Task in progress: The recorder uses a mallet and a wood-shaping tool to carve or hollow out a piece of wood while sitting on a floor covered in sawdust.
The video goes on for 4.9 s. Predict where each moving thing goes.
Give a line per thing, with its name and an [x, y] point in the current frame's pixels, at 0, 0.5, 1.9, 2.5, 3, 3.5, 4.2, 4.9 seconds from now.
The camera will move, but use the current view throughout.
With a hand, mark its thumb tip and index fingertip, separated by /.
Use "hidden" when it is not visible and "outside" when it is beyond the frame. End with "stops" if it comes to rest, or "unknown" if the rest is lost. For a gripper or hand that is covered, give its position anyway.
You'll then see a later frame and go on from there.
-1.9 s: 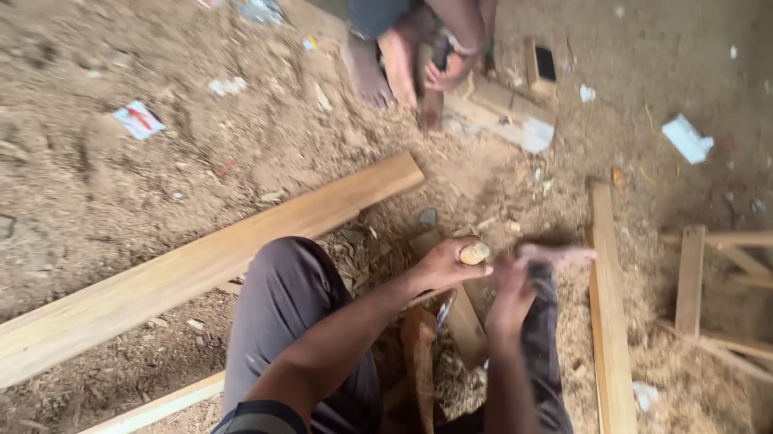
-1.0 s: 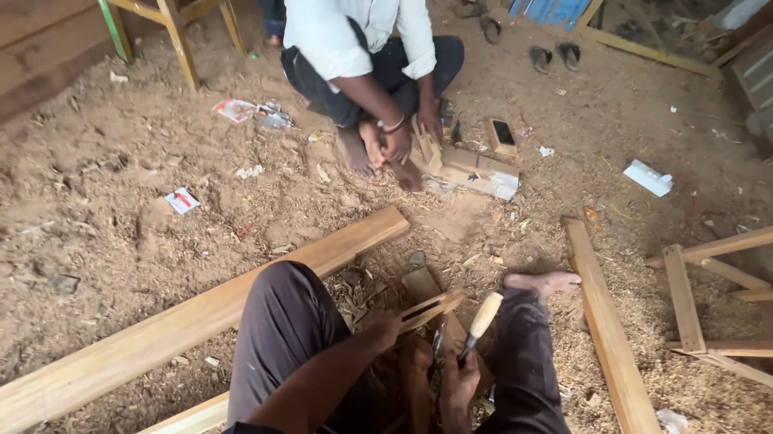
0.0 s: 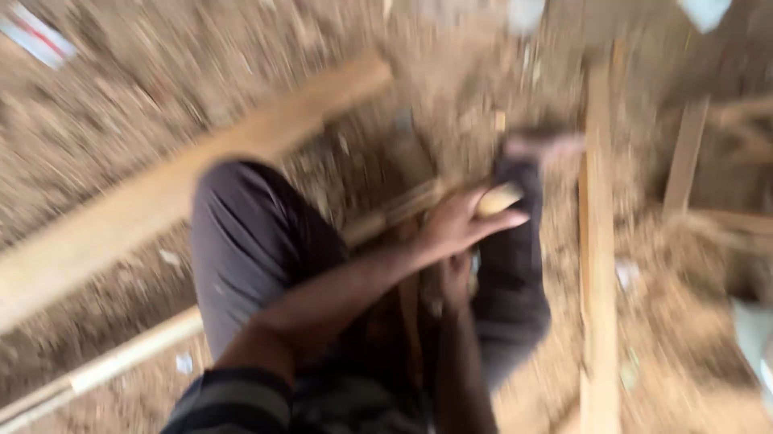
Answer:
chisel with a wooden handle: [481, 210] [454, 226] [427, 212] [431, 216] [446, 212] [433, 204] [429, 202] [428, 193]
left hand: [517, 222]/[506, 202] [498, 234]/[486, 219] [470, 202]/[457, 194] [466, 204]/[456, 195] [481, 209]/[470, 193] [469, 196]/[459, 183] [475, 202]/[467, 190] [484, 195]/[474, 176]
right hand: [446, 252]/[457, 236] [529, 209]/[525, 201] [397, 152]/[397, 157] [393, 158]/[401, 180] [430, 152]/[431, 171] [421, 140]/[421, 157] [413, 148]/[420, 174] [437, 127]/[440, 160]

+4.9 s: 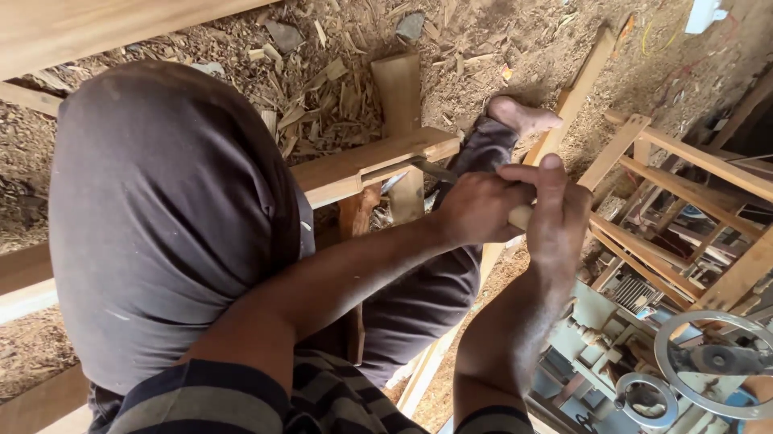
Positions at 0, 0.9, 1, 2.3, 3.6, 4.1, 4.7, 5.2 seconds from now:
chisel with a wooden handle: [476, 194] [477, 187] [452, 190] [480, 196] [474, 195] [467, 188] [478, 190] [462, 186]
left hand: [528, 225]/[531, 199] [521, 206]/[513, 186] [522, 209]/[516, 189] [525, 222]/[518, 203] [523, 219]/[514, 206] [503, 205]/[499, 189] [529, 206]/[512, 190] [504, 212]/[507, 185]
right hand: [563, 157]/[515, 168] [521, 168]/[500, 150] [490, 147]/[473, 150] [626, 188]/[554, 175] [554, 170]/[510, 171] [544, 201]/[513, 168] [589, 196]/[530, 176] [506, 147]/[488, 171]

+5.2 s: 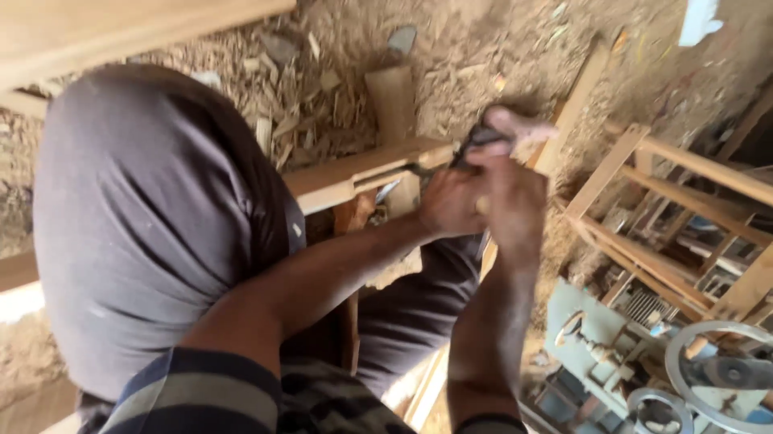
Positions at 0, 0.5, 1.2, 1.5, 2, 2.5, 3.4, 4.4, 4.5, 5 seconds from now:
chisel with a wooden handle: [452, 189] [463, 188] [462, 201] [459, 190] [433, 189] [431, 199] [450, 192] [431, 178] [434, 197] [432, 183]
left hand: [494, 214]/[496, 187] [500, 208]/[495, 194] [504, 230]/[502, 218] [498, 202]/[497, 181] [484, 216]/[489, 195] [469, 210]/[473, 190] [495, 204]/[487, 194] [468, 212]/[477, 197] [472, 209]/[476, 193] [486, 206]/[479, 185]
right hand: [491, 148]/[476, 173] [512, 159]/[490, 165] [539, 188]/[498, 188] [560, 176]/[506, 169] [483, 159]/[465, 171] [461, 159]/[442, 168] [554, 169]/[495, 161] [465, 164]/[459, 150] [468, 156]/[453, 163] [479, 154]/[460, 160]

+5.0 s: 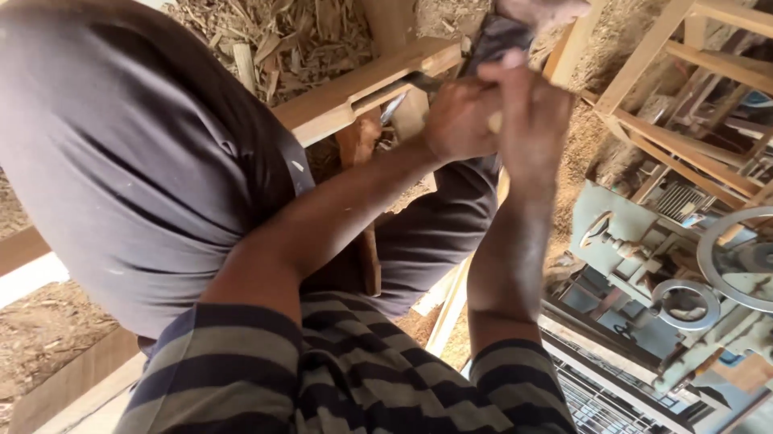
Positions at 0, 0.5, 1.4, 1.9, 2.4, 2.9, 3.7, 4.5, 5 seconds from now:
chisel with a wooden handle: [459, 104] [464, 108] [558, 135] [488, 138] [494, 125] [479, 135] [463, 115] [420, 141] [427, 148]
left hand: [524, 123]/[516, 97] [505, 123]/[502, 103] [615, 175]/[599, 136] [542, 179]/[523, 149] [536, 167]/[523, 143] [527, 168]/[529, 127] [515, 147]/[496, 122] [468, 166]/[472, 143] [488, 179]/[485, 147]
right hand: [521, 61]/[493, 69] [503, 53]/[492, 99] [595, 187]/[583, 130] [579, 216]/[565, 162] [527, 191]/[549, 171] [513, 200]/[533, 179] [619, 198]/[644, 176] [441, 94]/[449, 136] [497, 115]/[467, 106]

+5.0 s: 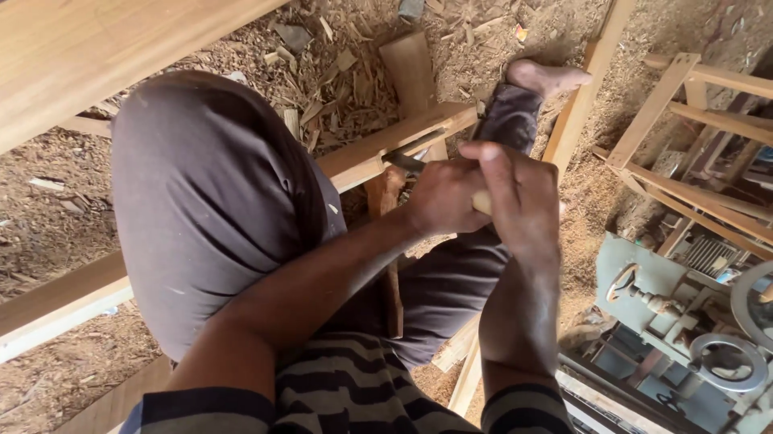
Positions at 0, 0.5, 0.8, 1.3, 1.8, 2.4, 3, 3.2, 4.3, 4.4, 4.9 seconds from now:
chisel with a wooden handle: [441, 184] [438, 181] [423, 168] [457, 171] [430, 169] [462, 168] [437, 169] [456, 184] [471, 174] [476, 163] [462, 163]
left hand: [494, 213]/[490, 186] [482, 196]/[474, 175] [504, 206]/[492, 186] [511, 184]/[495, 171] [478, 173]/[476, 157] [512, 186]/[506, 157] [489, 175]/[479, 155] [504, 187]/[496, 168] [523, 187]/[522, 177] [517, 177]/[511, 159] [506, 176]/[504, 165]
right hand: [495, 151]/[472, 148] [511, 161]/[478, 151] [458, 135]/[448, 132] [586, 182]/[508, 148] [451, 131]/[455, 159] [538, 152]/[505, 138] [459, 125]/[458, 150] [494, 144]/[474, 149] [535, 148]/[504, 151] [581, 160]/[530, 156] outside

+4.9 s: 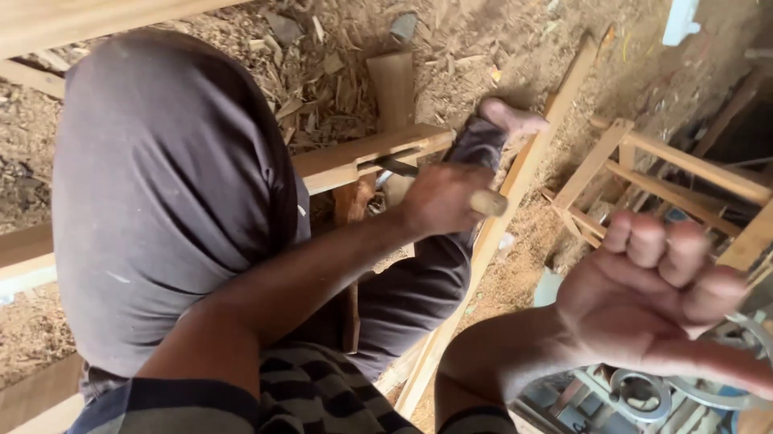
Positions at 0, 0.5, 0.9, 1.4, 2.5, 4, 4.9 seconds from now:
chisel with a wooden handle: [447, 184] [427, 179] [412, 181] [424, 183] [422, 179] [449, 174] [417, 177]
left hand: [486, 204]/[486, 194] [477, 215]/[485, 188] [476, 223]/[482, 191] [466, 214]/[470, 183] [459, 202]/[460, 188] [493, 203]/[494, 166] [452, 196]/[453, 169]
right hand: [768, 391]/[740, 267] [458, 155]/[436, 166] [449, 147]/[434, 156] [487, 142]/[458, 149] [496, 156]/[459, 159] [564, 164]/[499, 146] [458, 141]/[443, 164]

